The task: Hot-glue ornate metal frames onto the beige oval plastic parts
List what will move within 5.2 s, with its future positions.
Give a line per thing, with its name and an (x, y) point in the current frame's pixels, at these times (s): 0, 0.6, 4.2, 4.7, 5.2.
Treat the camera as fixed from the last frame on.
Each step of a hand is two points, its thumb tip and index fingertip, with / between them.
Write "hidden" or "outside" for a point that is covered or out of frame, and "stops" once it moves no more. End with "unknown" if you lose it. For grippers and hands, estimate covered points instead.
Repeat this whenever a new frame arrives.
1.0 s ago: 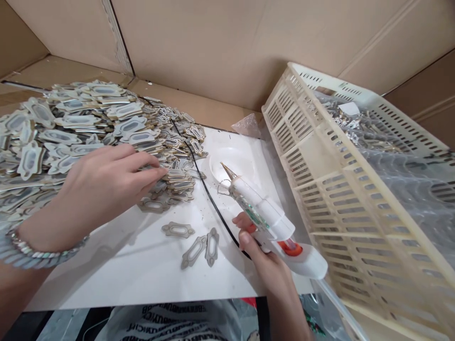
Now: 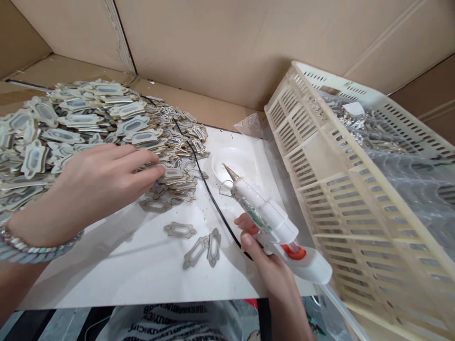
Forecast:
white hot glue gun: (272, 222) (272, 222) (214, 210) stops
beige oval framed part: hidden hidden (205, 249) (204, 252) (178, 181)
beige oval framed part: hidden hidden (228, 249) (234, 245) (238, 230)
right hand: (236, 230)/(243, 251) (237, 233)/(244, 252) (240, 264)/(222, 224) (248, 254)/(232, 222) (235, 219)/(226, 207)

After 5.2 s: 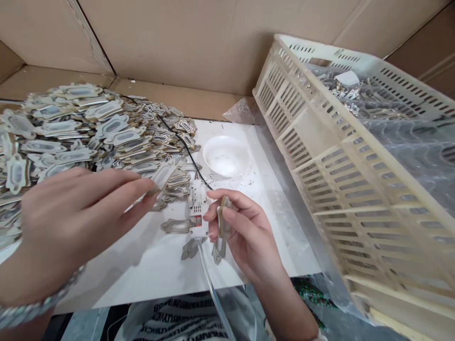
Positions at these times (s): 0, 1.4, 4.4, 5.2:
white hot glue gun: (198, 204) (198, 204) (199, 204) (320, 190)
left hand: (151, 195)/(147, 196) (197, 233)/(187, 221) (69, 170)/(64, 152) (105, 208)/(100, 222)
right hand: (220, 208)/(211, 196) (230, 201)/(237, 197) (224, 220)/(214, 197) (283, 209)/(269, 188)

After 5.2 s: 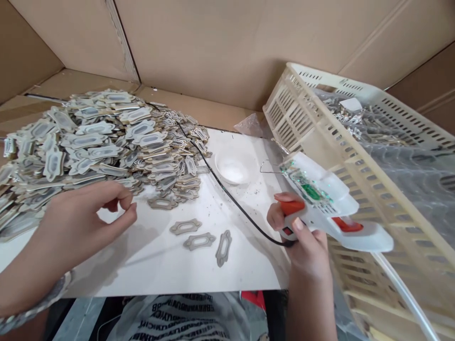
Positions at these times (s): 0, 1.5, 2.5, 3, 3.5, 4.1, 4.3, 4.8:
white hot glue gun: (327, 201) (316, 205) (316, 207) (321, 212) (351, 218) (327, 211) (318, 209) (272, 231)
ornate oval frame piece: (186, 226) (186, 226) (186, 226) (186, 226) (186, 226) (186, 226) (185, 226) (199, 184)
right hand: (291, 216)/(278, 196) (288, 220)/(274, 205) (286, 223)/(269, 208) (289, 226)/(270, 212) (304, 224)/(284, 210) (286, 224)/(273, 211) (282, 226)/(266, 219) (250, 248)/(250, 240)

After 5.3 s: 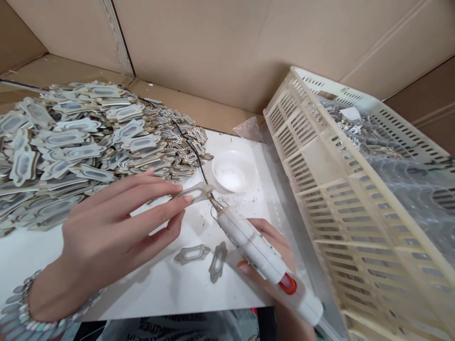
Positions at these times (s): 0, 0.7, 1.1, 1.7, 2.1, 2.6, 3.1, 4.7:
white hot glue gun: (257, 251) (263, 253) (256, 252) (252, 253) (251, 255) (255, 258) hidden (268, 214)
ornate oval frame piece: (194, 193) (195, 198) (194, 197) (194, 197) (193, 197) (192, 197) (216, 221) hidden
left hand: (181, 211)/(186, 203) (181, 212)/(189, 204) (181, 212)/(189, 206) (181, 209)/(188, 205) (180, 211)/(188, 206) (173, 215)/(183, 207) (189, 240)/(203, 237) unknown

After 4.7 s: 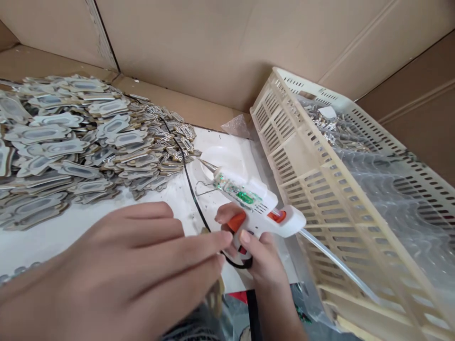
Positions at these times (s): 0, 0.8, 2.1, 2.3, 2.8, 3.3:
white hot glue gun: (250, 202) (225, 226) (221, 227) (221, 227) (237, 213) (258, 207)
ornate oval frame piece: hidden (150, 180) (152, 179) (152, 179) (151, 177) (114, 121)
right hand: (238, 231)/(220, 229) (202, 244)/(208, 241) (199, 238)/(207, 238) (200, 237)/(207, 237) (212, 225)/(217, 228) (232, 223)/(230, 224)

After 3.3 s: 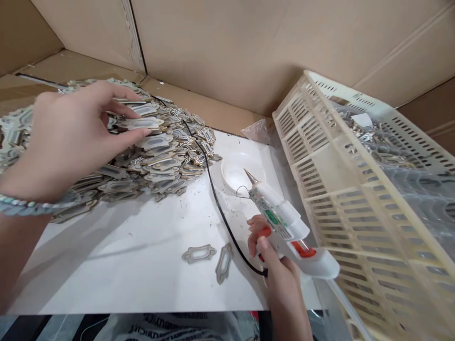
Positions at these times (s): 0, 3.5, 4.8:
white hot glue gun: (283, 222) (279, 222) (272, 214)
ornate oval frame piece: (144, 123) (150, 133) (150, 133)
ornate oval frame piece: (199, 254) (229, 251) (237, 263)
left hand: (154, 121)/(136, 99) (211, 265)/(216, 244) (207, 262)/(244, 256)
right hand: (254, 235)/(249, 235) (254, 261)/(225, 230) (259, 245)/(234, 235)

